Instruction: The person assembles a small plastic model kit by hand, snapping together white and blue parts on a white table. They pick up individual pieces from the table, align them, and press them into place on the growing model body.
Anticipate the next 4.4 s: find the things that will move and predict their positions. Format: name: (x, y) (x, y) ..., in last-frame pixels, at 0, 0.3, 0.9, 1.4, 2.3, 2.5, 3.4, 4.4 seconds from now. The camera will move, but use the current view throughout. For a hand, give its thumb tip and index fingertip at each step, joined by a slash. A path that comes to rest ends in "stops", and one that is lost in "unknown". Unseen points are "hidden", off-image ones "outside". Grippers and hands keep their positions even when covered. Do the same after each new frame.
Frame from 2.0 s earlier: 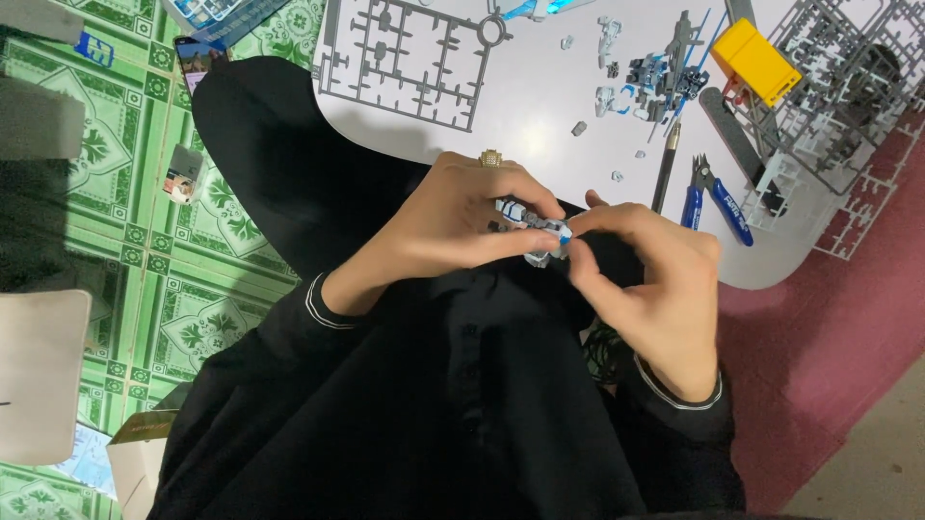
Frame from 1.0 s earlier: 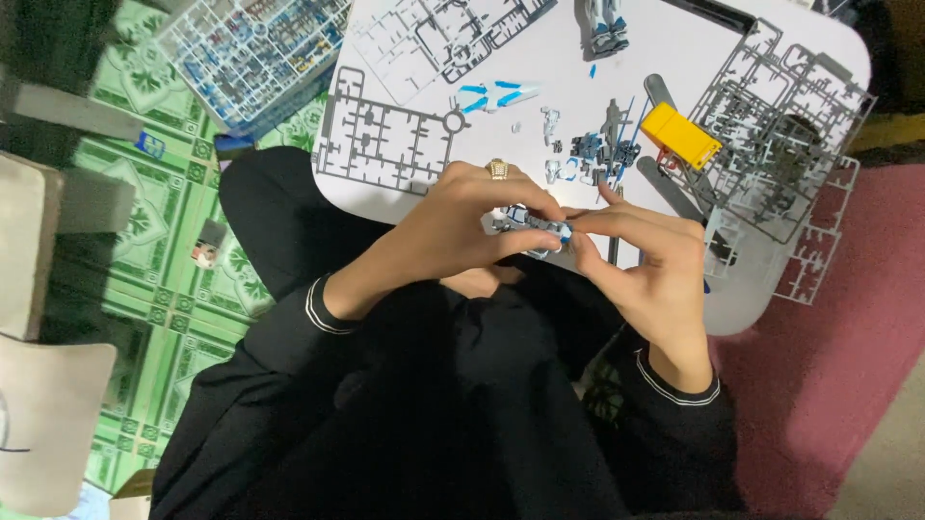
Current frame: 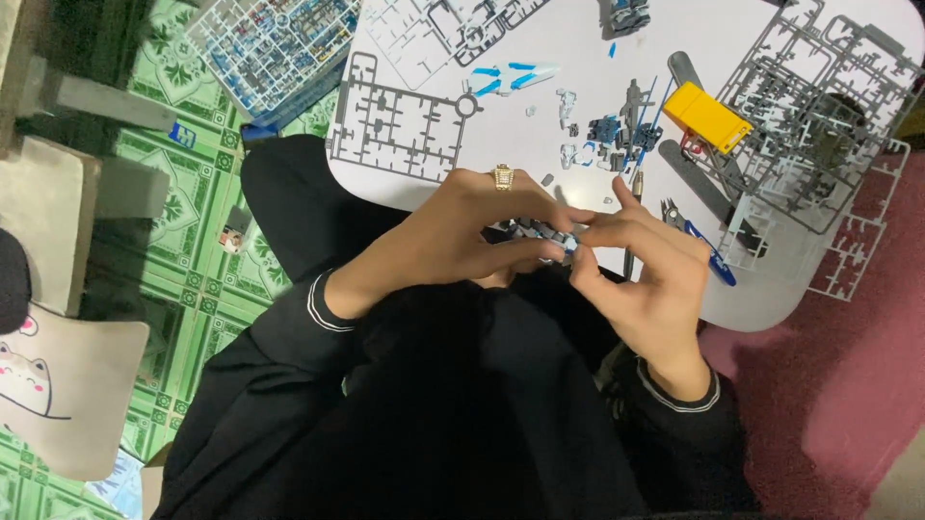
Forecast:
white and blue model robot body: (541, 235) (542, 261) (540, 241) (522, 225) (529, 273) (518, 259) (512, 202) (515, 229)
small blue armor piece: (572, 246) (563, 260) (558, 280) (553, 282) (613, 272) (608, 253) (592, 235) (591, 238)
left hand: (553, 264)/(565, 240) (543, 271)/(548, 251) (535, 284)/(532, 281) (527, 279)/(530, 272) (523, 290)/(521, 263) (507, 253)/(532, 223) (484, 197)/(497, 180) (518, 243)/(518, 204)
right hand: (574, 257)/(581, 251) (566, 269)/(566, 257) (557, 296)/(563, 272) (549, 300)/(548, 276) (606, 275)/(622, 262) (601, 258)/(617, 246) (588, 234)/(589, 229) (578, 237)/(588, 232)

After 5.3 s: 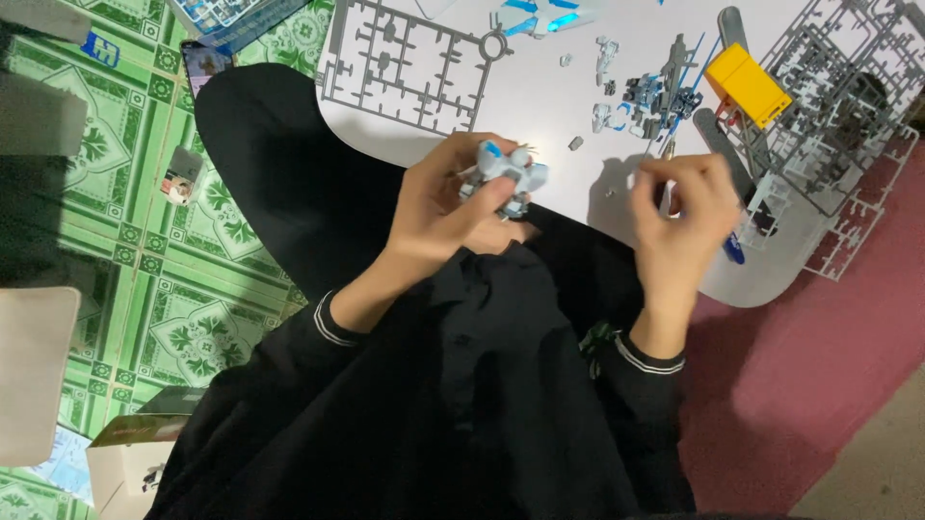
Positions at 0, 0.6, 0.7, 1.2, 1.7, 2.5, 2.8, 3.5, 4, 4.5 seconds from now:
white and blue model robot body: (504, 178) (482, 181) (485, 181) (504, 174) (508, 174) (517, 203) (513, 195) (511, 191) (543, 216) (547, 223)
small blue armor piece: (607, 173) (598, 144) stops
small blue armor piece: outside outside outside outside outside outside outside (609, 165) (592, 227) (591, 234)
left hand: (509, 190)/(513, 150) (501, 193)/(485, 159) (499, 195)/(490, 162) (511, 184)/(506, 157) (517, 183)/(517, 152) (517, 208)/(520, 184) (517, 203)/(522, 180) (516, 212)/(518, 170) (549, 235)/(551, 183) (552, 245)/(557, 194)
right hand: (646, 163)/(640, 166) (641, 125)/(629, 120) (642, 130)/(630, 125) (620, 130)/(618, 129) (677, 147)/(666, 129) (628, 101)/(648, 73) outside (610, 180)/(617, 158) (595, 237)/(611, 228) (592, 242)/(607, 237)

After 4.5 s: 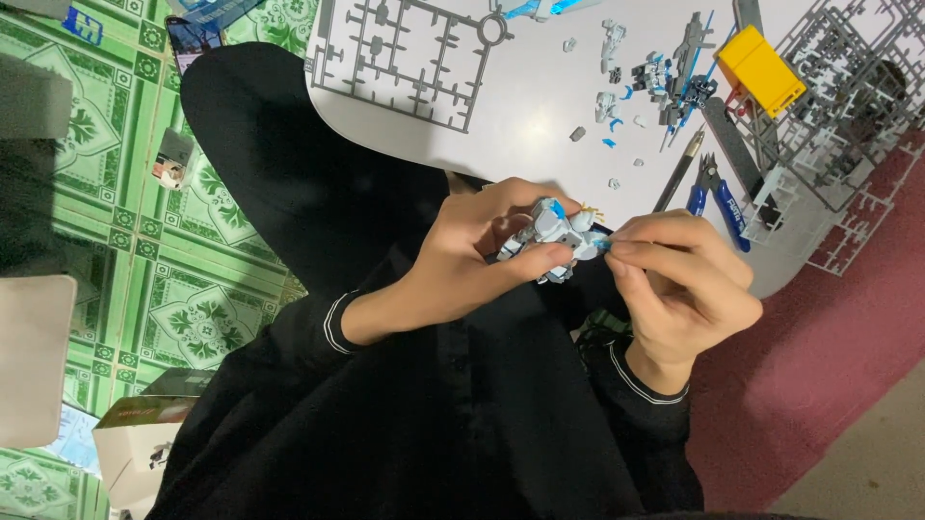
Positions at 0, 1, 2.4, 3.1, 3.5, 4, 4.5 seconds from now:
white and blue model robot body: (559, 237) (567, 234) (570, 259) (566, 264) (576, 261) (584, 231) (582, 257)
small blue armor piece: (604, 244) (592, 260) hidden hidden hidden hidden hidden
left hand: (564, 259)/(571, 207) (573, 256)/(594, 213) (585, 287)/(604, 252) (572, 294)/(592, 249) (562, 273)/(592, 237) (558, 240)/(571, 210) (572, 237)/(581, 213)
right hand: (605, 252)/(621, 249) (588, 273)/(602, 270) (590, 278)/(605, 256) (591, 276)/(610, 254) (619, 306)/(584, 223) (559, 243)/(589, 198) (555, 245)/(600, 206)

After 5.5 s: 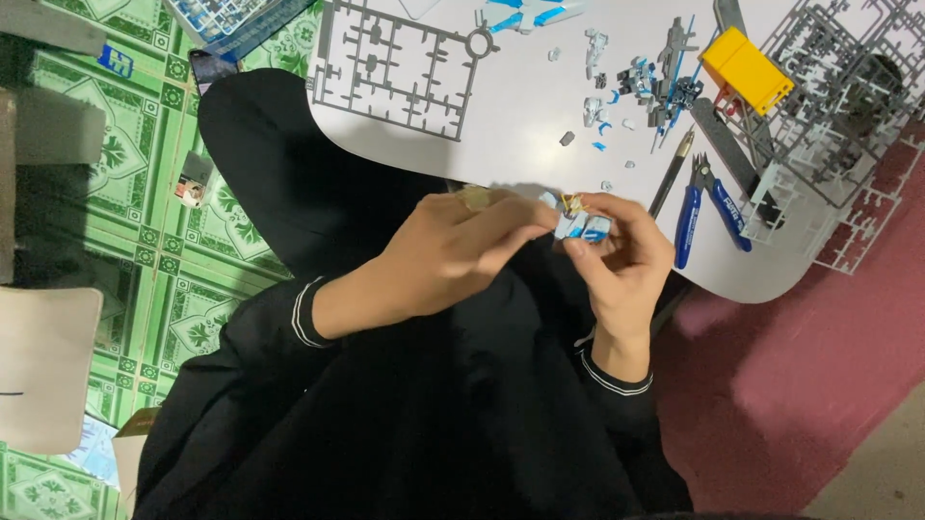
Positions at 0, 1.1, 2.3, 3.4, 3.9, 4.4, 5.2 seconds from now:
white and blue model robot body: (577, 221) (578, 225) (562, 203) (571, 237) (561, 238) (561, 244) (554, 245)
left hand: (542, 222)/(558, 220) (574, 227)/(575, 228) (559, 211)/(571, 204) (571, 237)/(583, 218) (564, 234)/(570, 225) (558, 238)/(567, 223) (553, 240)/(554, 219)
right hand: (562, 235)/(585, 196) (559, 234)/(578, 195) (548, 228)/(569, 190) (553, 247)/(568, 199) (546, 247)/(571, 186) (549, 252)/(566, 192) (545, 260)/(562, 200)

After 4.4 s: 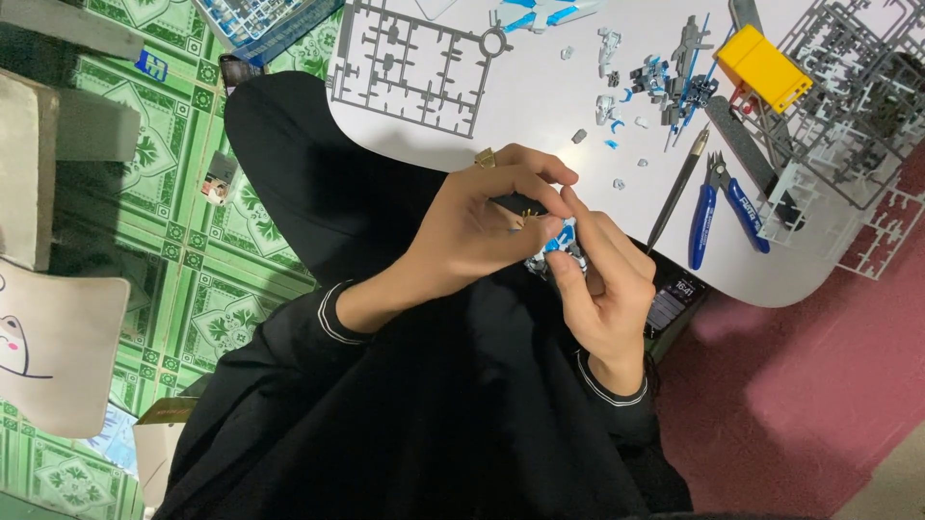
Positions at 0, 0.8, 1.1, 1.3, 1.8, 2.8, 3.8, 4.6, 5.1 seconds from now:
white and blue model robot body: (558, 243) (552, 244) (541, 239) (536, 252) (550, 267) (558, 277) (575, 233) (612, 208) (578, 178)
left hand: (553, 236)/(562, 222) (550, 239)/(550, 219) (545, 250)/(556, 224) (543, 271)/(555, 242) (553, 273)/(561, 252) (562, 289)/(569, 257) (601, 225)/(597, 216) (620, 193)/(606, 188) (583, 156)/(580, 150)
right hand: (548, 251)/(565, 194) (545, 260)/(561, 202) (545, 259)/(570, 202) (557, 265)/(567, 217) (557, 271)/(569, 230) (563, 287)/(583, 257) (588, 237)/(595, 220) (589, 214)/(612, 181) (573, 182)/(587, 157)

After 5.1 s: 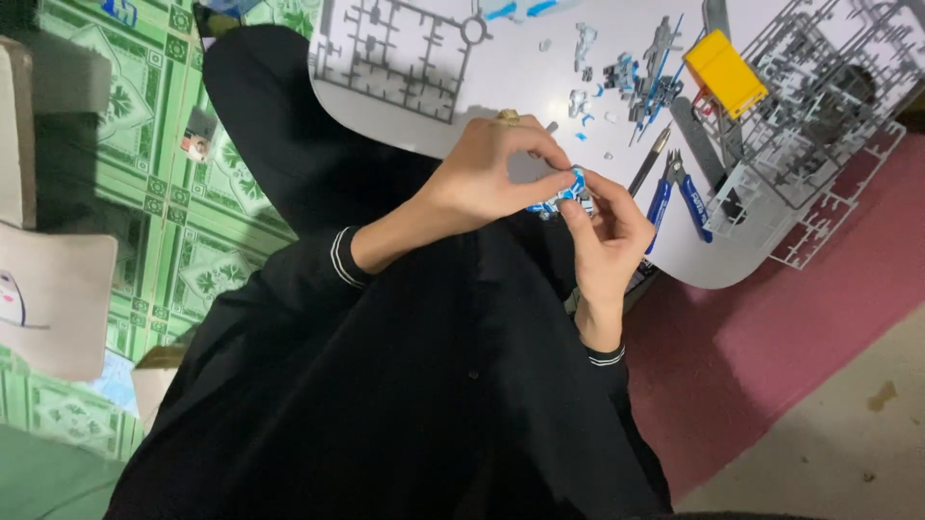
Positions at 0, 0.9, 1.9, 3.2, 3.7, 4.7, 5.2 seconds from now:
white and blue model robot body: (564, 195) (563, 210) (605, 222) (570, 166) (570, 172) (570, 180) (571, 209)
small blue armor piece: (581, 136) (581, 136) hidden (532, 168) (536, 169) (536, 175) (538, 198)
left hand: (569, 181)/(567, 172) (569, 195)/(571, 189) (590, 146)/(587, 142) (518, 159)/(529, 159) (523, 162)/(527, 151) (517, 154)/(526, 166) (531, 203)/(542, 177)
right hand: (559, 196)/(574, 172) (560, 214)/(579, 190) (611, 232)/(632, 206) (573, 170)/(597, 145) (566, 175)/(593, 152) (563, 186)/(589, 163) (557, 222)/(593, 194)

